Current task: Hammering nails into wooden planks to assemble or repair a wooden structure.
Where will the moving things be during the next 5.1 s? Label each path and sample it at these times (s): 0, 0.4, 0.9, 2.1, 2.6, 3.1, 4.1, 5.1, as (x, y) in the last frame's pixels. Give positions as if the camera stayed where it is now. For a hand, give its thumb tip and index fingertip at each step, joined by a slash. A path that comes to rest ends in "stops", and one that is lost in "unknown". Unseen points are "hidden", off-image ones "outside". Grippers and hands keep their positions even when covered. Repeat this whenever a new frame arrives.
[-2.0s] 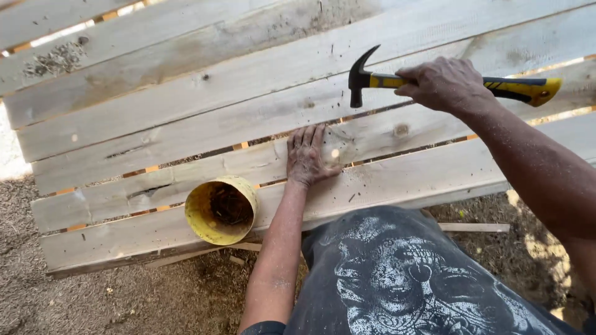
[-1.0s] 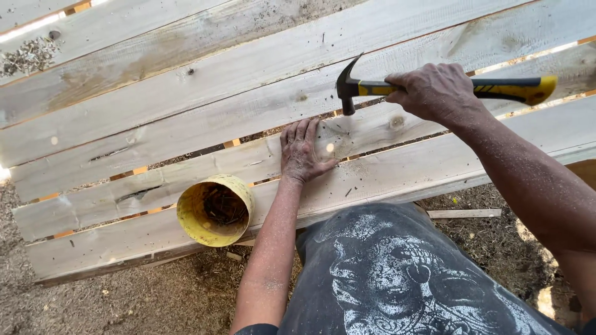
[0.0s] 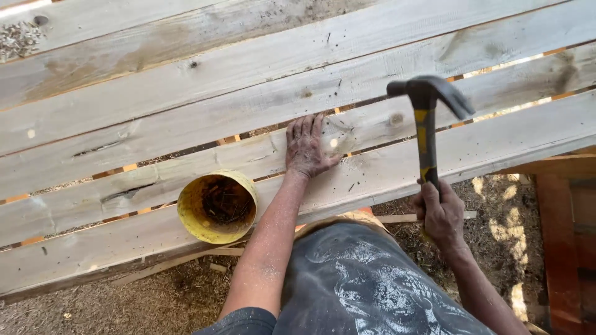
claw hammer with yellow and black handle: (426, 149) (413, 149) (411, 110) (399, 177) (382, 162) (402, 165) (477, 112) (474, 72)
left hand: (336, 155)/(318, 112) (338, 158)/(318, 113) (337, 158)/(320, 114) (335, 155)/(317, 111) (337, 156)/(318, 111) (338, 157)/(320, 112) (320, 117)/(293, 72) (314, 72)/(283, 43)
right hand: (425, 183)/(418, 184) (423, 179)/(420, 179) (432, 120)/(436, 117) (406, 209)/(401, 209) (401, 195)/(401, 203) (409, 198)/(406, 204) (458, 137)/(462, 137) (445, 94)/(450, 77)

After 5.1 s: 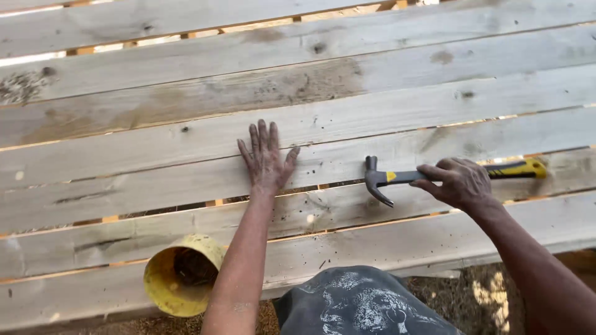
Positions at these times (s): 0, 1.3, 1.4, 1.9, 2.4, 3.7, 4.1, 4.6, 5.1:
claw hammer with yellow and black handle: (442, 173) (429, 253) (429, 253) (429, 253) (429, 253) (429, 253) (429, 253) (416, 256) (415, 256)
pale wooden plank with a thin crack: (324, 163) (324, 163) (324, 163) (306, 178) (304, 176) (307, 193) stops
pale wooden plank with dark knots: (317, 122) (317, 122) (317, 122) (317, 122) (317, 122) (297, 131) (294, 138) stops
left hand: (300, 150)/(274, 122) (285, 146)/(263, 116) (286, 170)/(264, 136) (270, 204)/(255, 164) (255, 195)/(266, 165) (266, 165)/(254, 134) (273, 186)/(255, 159) (291, 212)/(282, 167) (288, 217)/(274, 173)
right hand: (418, 186)/(422, 171) (411, 212)/(424, 198) (417, 194)/(429, 173) (398, 188)/(392, 146) (408, 180)/(381, 150) (361, 146)/(366, 127) (385, 165)/(393, 155) (411, 269)/(419, 245) (436, 229)/(435, 218)

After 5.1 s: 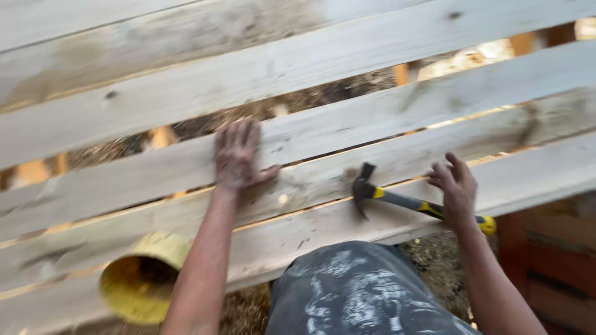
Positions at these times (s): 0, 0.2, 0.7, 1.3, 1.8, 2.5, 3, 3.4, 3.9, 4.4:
claw hammer with yellow and black handle: (414, 205) (414, 205) (414, 205) (422, 199) (386, 185) (382, 174) (350, 161) (338, 166) (332, 146) (338, 158)
pale wooden plank with a thin crack: (291, 138) (289, 145) (299, 130) (298, 127) (292, 129) stops
left hand: (276, 167)/(254, 119) (271, 172)/(249, 127) (285, 162)/(267, 115) (286, 157)/(268, 108) (282, 161)/(258, 108) (285, 163)/(259, 111) (284, 162)/(259, 109) stops
right hand: (442, 168)/(441, 154) (468, 131)/(452, 125) (483, 131)/(472, 120) (429, 207)/(436, 190) (398, 191)/(401, 173) (391, 182)/(393, 161) (365, 176)/(370, 185) (354, 181)/(362, 181) (348, 169)/(359, 174) (346, 179)/(352, 168)

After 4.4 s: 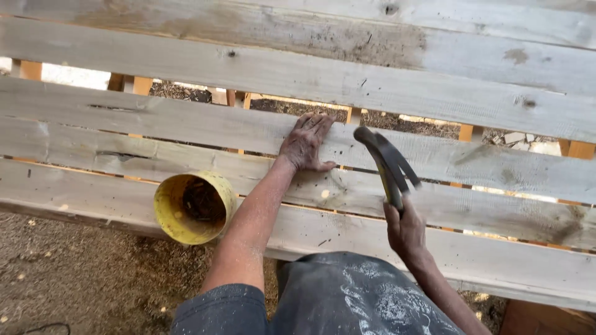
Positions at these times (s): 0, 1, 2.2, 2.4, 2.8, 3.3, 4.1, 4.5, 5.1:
claw hammer with yellow and black handle: (389, 181) (428, 233) stops
pale wooden plank with dark knots: (360, 86) (356, 85) (352, 101) (347, 99) (353, 85) (353, 99) (353, 96) (353, 95) (352, 90)
left hand: (331, 166)/(328, 115) (302, 105)/(312, 51) (296, 117)/(302, 67) (300, 118)/(301, 68) (310, 107)/(310, 61) (304, 110)/(304, 69) (298, 115)/(300, 73) (297, 113)/(300, 72) (300, 110)/(302, 67)
right hand: (387, 203)/(393, 196) (430, 165)/(458, 143) (430, 132)/(439, 89) (432, 132)/(437, 89) unknown

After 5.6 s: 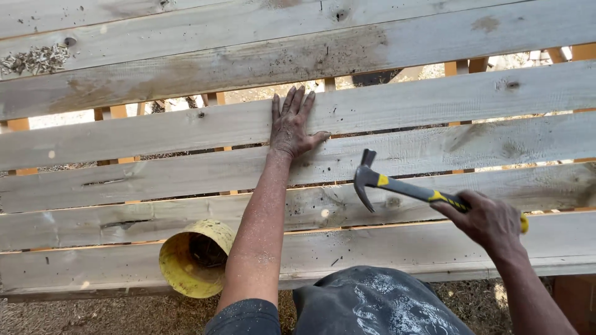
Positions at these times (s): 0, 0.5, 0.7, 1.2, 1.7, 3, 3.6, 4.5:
claw hammer with yellow and black handle: (430, 195) (386, 159) (444, 169) (372, 146) (423, 201) (413, 195) stops
wooden plank with a brown stain: (327, 54) (327, 54) (327, 54) (327, 54) (327, 54) (318, 57) (314, 70) (316, 77)
left hand: (329, 137)/(311, 92) (329, 139)/(311, 94) (329, 140)/(312, 94) (330, 136)/(312, 91) (290, 99)/(263, 59) (242, 93)/(227, 51) (227, 113)/(223, 60) (226, 119)/(224, 66)
right hand: (442, 213)/(461, 206) (401, 187)/(389, 204) (427, 203)/(402, 191) (390, 170)/(389, 189) (456, 206)/(457, 205) (394, 81)/(398, 29) (417, 85)/(398, 41) (420, 95)/(399, 57)

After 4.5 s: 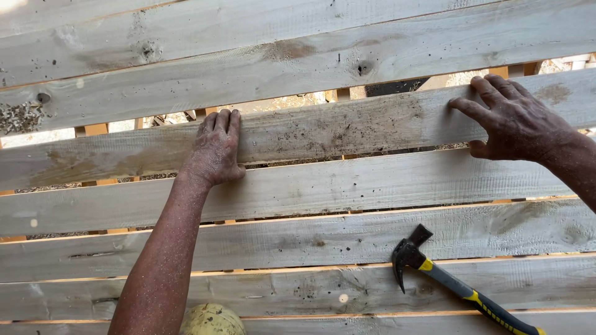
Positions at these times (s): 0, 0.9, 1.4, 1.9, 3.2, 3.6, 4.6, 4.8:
claw hammer with yellow and black handle: (466, 292) (466, 292) (456, 275) (436, 237) (403, 211) (419, 215) (484, 264) (486, 262)
wooden plank with a brown stain: (346, 128) (354, 129) (355, 144) stops
left hand: (237, 172)/(234, 110) (338, 123)/(301, 92) (342, 120)/(307, 89) (336, 124)/(315, 93) (341, 122)/(319, 93) (338, 126)/(315, 95) (184, 315)/(183, 299) (194, 298)/(184, 297)
right hand: (473, 149)/(450, 102) (479, 147)/(460, 101) (469, 282)/(482, 270) (437, 253)/(436, 250) (408, 204)/(414, 211) (420, 205)/(424, 214) (479, 255)/(498, 255) (484, 258)/(503, 258)

